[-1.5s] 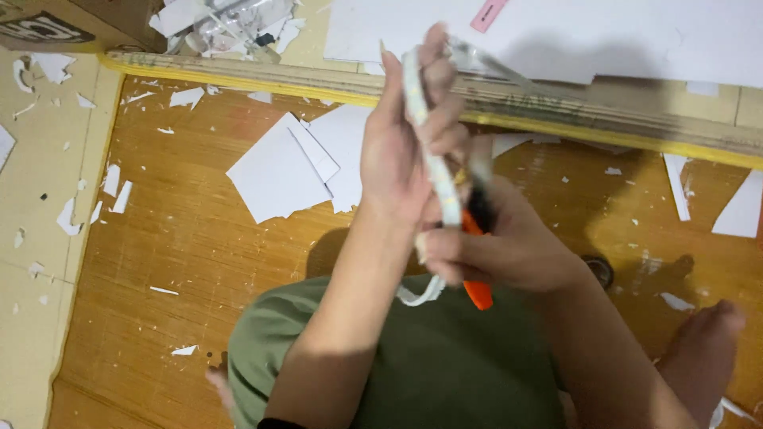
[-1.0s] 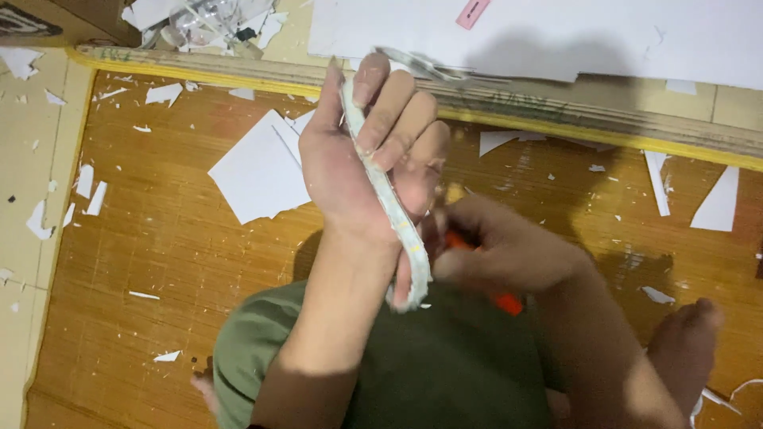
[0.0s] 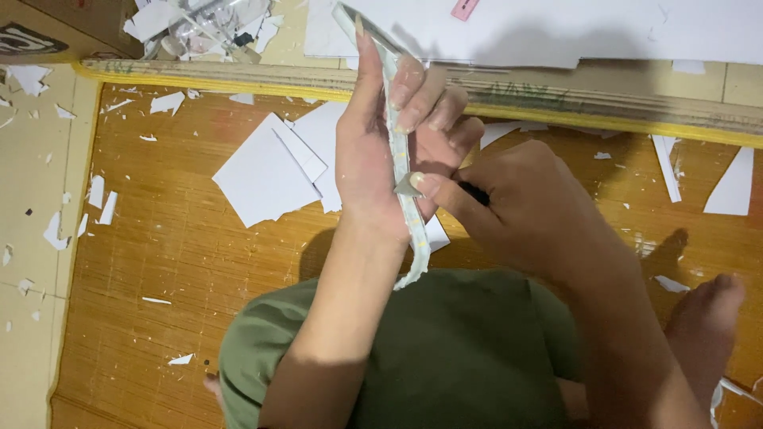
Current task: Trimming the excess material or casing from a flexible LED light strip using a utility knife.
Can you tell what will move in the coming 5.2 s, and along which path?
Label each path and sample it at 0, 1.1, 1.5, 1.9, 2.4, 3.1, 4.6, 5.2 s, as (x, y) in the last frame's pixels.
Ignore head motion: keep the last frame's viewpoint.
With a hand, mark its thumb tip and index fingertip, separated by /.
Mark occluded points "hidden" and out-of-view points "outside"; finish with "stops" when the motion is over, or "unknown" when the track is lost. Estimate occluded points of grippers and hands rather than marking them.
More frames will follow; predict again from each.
white flexible LED strip: (397, 131) (392, 127) (389, 126) (375, 115) (386, 92) (494, 87) (423, 93) (429, 103)
orange and black utility knife: (471, 192) (471, 188) (470, 197) (470, 187) (499, 173) (574, 168) (505, 179) (485, 185)
left hand: (355, 44)/(386, 104) (353, 39)/(382, 100) (352, 34)/(379, 98) (330, 35)/(364, 96) (275, 56)/(383, 31) (471, 125)/(474, 142) (399, 59)/(441, 95) (412, 59)/(431, 116)
right hand: (434, 191)/(438, 217) (435, 189)/(463, 206) (431, 199)/(454, 212) (428, 184)/(488, 213) (445, 180)/(450, 187) (555, 86)/(521, 67) (434, 177)/(450, 193) (433, 178)/(446, 181)

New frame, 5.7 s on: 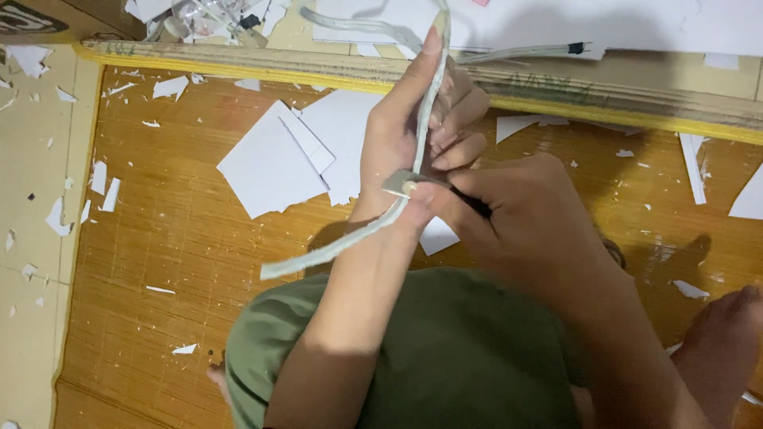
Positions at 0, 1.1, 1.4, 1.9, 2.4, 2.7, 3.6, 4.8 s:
white flexible LED strip: (429, 101) (414, 96) (408, 94) (421, 126) (422, 129) (416, 128) (437, 109) (426, 92)
orange and black utility knife: (470, 203) (476, 199) (479, 204) (437, 216) (445, 209) (443, 211) (473, 201) (464, 198)
left hand: (427, 44)/(436, 93) (393, 32)/(423, 66) (377, 34)/(405, 63) (379, 40)/(397, 79) (371, 41)/(395, 68) (365, 41)/(389, 72) (442, 49)/(464, 82) (421, 47)/(442, 63)
right hand: (434, 193)/(463, 215) (437, 180)/(478, 219) (436, 176)/(457, 207) (402, 198)/(448, 237) (400, 202)/(446, 245) (397, 203)/(437, 240) (427, 187)/(478, 221) (429, 185)/(476, 221)

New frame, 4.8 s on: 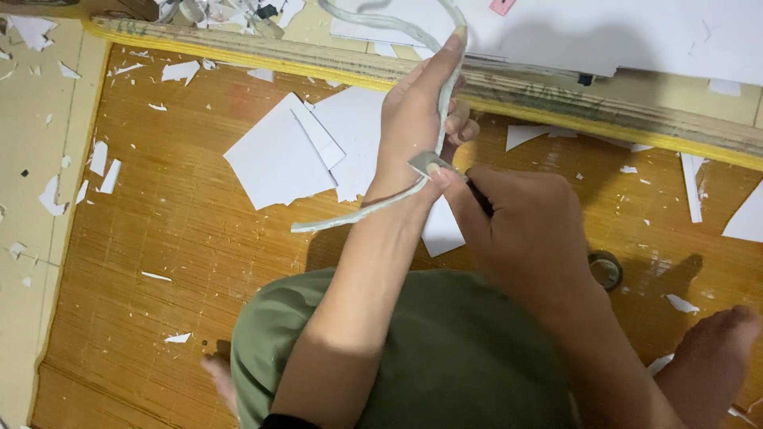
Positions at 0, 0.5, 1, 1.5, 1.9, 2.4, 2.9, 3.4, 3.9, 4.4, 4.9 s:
white flexible LED strip: (448, 89) (428, 76) (455, 78) (449, 82) (438, 69) (496, 69) (508, 67) (492, 78) (490, 75) (497, 72) (495, 68)
orange and black utility knife: (479, 197) (480, 219) (517, 212) (499, 185) (513, 186) (548, 162) (550, 166) (537, 168) (493, 137) (498, 127) (488, 117)
left hand: (449, 43)/(465, 62) (412, 27)/(434, 68) (435, 25)/(457, 66) (437, 33)/(464, 70) (423, 34)/(464, 71) (477, 59)/(537, 57) (481, 75)/(523, 92) (475, 70)/(517, 66) (476, 68)/(524, 55) (480, 66)/(530, 61) (481, 59)/(529, 57)
right hand: (446, 181)/(490, 220) (437, 232)/(449, 241) (462, 206)/(478, 201) (465, 190)/(486, 179) (514, 165)/(478, 182) (515, 125)/(505, 150) (510, 130)/(507, 157) (499, 137)/(501, 166) (499, 138)/(500, 175) (512, 129)/(496, 168) (504, 129)/(498, 168)

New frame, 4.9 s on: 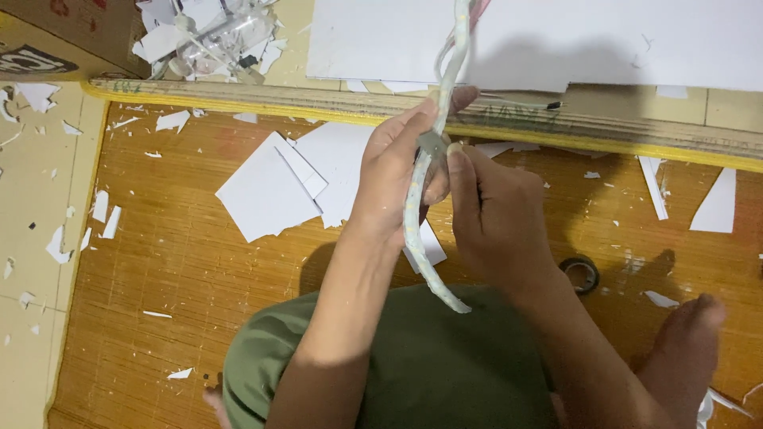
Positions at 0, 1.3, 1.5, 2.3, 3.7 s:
white flexible LED strip: (442, 110) (439, 131) (417, 130) (429, 133) (416, 130)
orange and black utility knife: (441, 151) (428, 191) (421, 193) (431, 182) (475, 205)
left hand: (427, 104)/(472, 97) (431, 113)/(468, 110) (413, 103)/(447, 102) (419, 103)/(460, 97) (403, 93)/(443, 97)
right hand: (455, 162)/(456, 196) (442, 186)/(443, 202) (435, 193)/(437, 207) (450, 176)/(454, 208) (435, 190)/(433, 197)

